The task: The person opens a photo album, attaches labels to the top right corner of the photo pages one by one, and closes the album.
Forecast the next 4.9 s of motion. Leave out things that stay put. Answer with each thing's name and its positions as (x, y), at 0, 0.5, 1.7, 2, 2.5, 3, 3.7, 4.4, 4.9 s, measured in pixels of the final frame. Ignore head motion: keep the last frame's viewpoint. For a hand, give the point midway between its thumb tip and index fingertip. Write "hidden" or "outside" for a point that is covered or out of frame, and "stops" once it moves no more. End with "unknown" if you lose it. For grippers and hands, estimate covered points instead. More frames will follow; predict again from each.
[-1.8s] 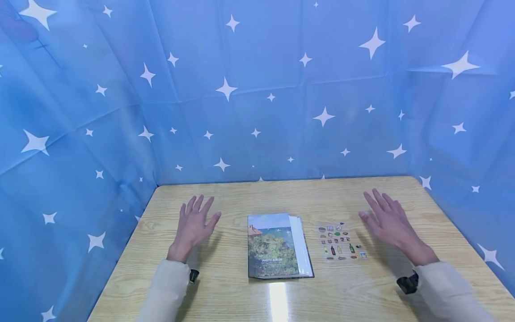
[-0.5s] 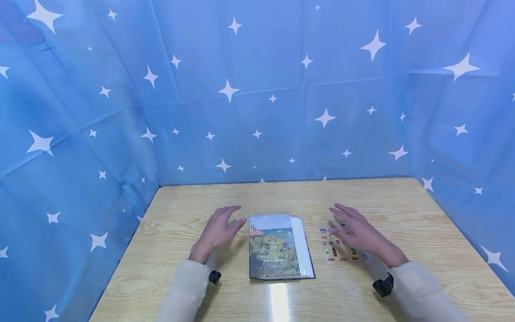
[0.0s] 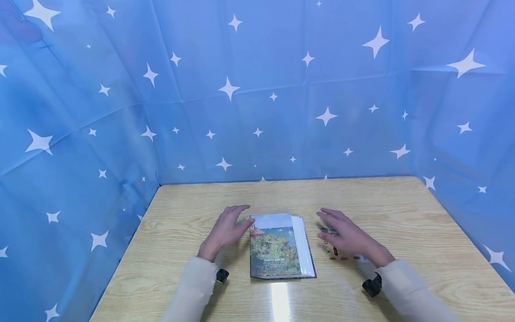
left hand: (258, 212) (268, 215) (279, 215) (280, 215) (279, 213) (281, 208) (276, 199) (272, 197) (261, 196)
right hand: (324, 224) (313, 230) (304, 240) stops

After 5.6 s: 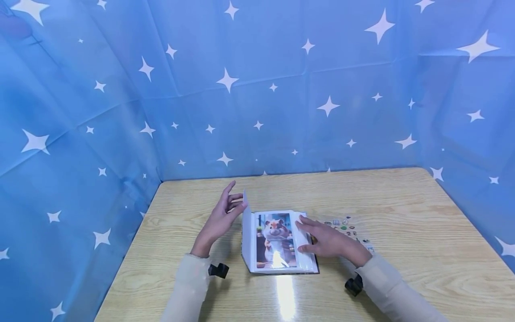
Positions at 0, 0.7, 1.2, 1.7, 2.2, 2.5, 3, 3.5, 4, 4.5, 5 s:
photo album: (278, 241) (272, 241) (266, 240) (262, 242) stops
left hand: (247, 191) (232, 194) (220, 199) (215, 207) (213, 215) (213, 218) (214, 217) (214, 219) (217, 219) (228, 225) (239, 233)

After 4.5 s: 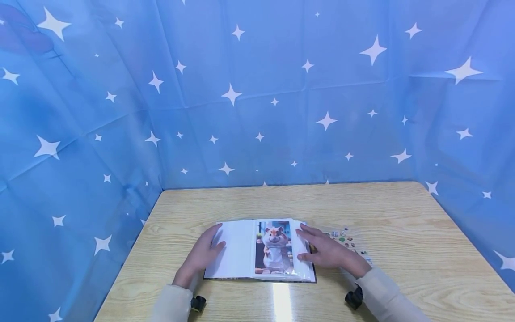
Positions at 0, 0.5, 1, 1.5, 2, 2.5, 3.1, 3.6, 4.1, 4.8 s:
clear sticker sheet: (346, 240) (346, 240) (346, 240) (346, 240) (343, 245) (345, 245) (345, 242) (343, 239) (337, 239) (331, 240)
left hand: (228, 233) (239, 241) (242, 245) unknown

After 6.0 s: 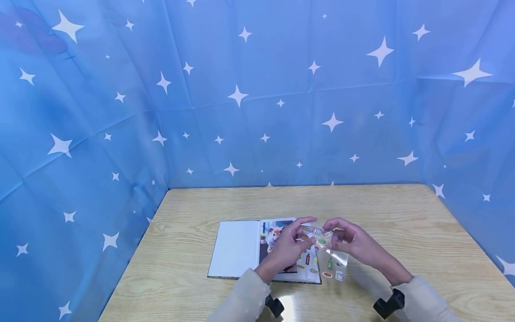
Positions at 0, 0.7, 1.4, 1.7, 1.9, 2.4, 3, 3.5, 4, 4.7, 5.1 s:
clear sticker sheet: (323, 251) (316, 253) (317, 253) (317, 253) (318, 253) (318, 253) (319, 255) (318, 256) (323, 256) (332, 257) (336, 259)
small sticker label: hidden hidden hidden hidden hidden hidden (324, 237) (329, 232) (331, 229) stops
left hand: (323, 229) (321, 230) (321, 230) (321, 229) (321, 228) (322, 229) (320, 230) (320, 233) (325, 233) (332, 237) (335, 239)
right hand: (333, 238) (331, 235) (331, 235) (333, 236) (333, 235) (334, 236) (334, 239) (339, 234) (341, 229) (343, 225) (344, 225)

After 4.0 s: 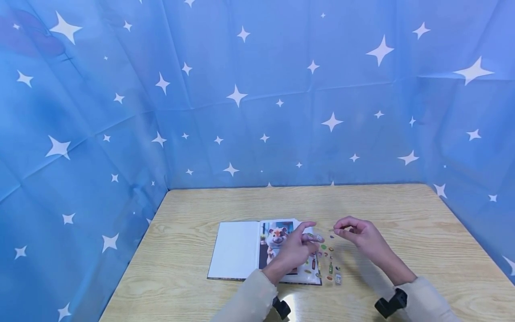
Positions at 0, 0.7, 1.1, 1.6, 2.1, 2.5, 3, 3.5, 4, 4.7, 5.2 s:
clear sticker sheet: (323, 257) (332, 258) (337, 262) (345, 265) (338, 260) stops
small sticker label: (332, 230) (332, 226) (334, 227) (334, 228) (334, 228) (332, 228) (331, 229) (326, 229) (319, 228) (305, 229) (295, 225)
left hand: (325, 234) (332, 238) (335, 240) (336, 241) (336, 234) (333, 235) (318, 237) (304, 245) (301, 250) (303, 257) unknown
right hand: (341, 230) (343, 226) (344, 226) (344, 228) (344, 227) (343, 227) (341, 228) (336, 228) (329, 227) (314, 228) (304, 223)

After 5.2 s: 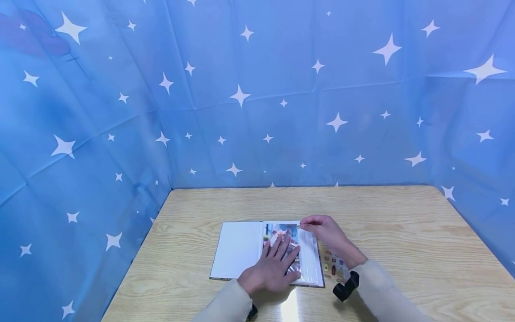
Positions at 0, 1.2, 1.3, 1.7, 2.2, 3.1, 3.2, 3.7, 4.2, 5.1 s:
right hand: (307, 225) (301, 227) (301, 227) (301, 227) (298, 228) (297, 227) (297, 227) (298, 221) (302, 219) (310, 236)

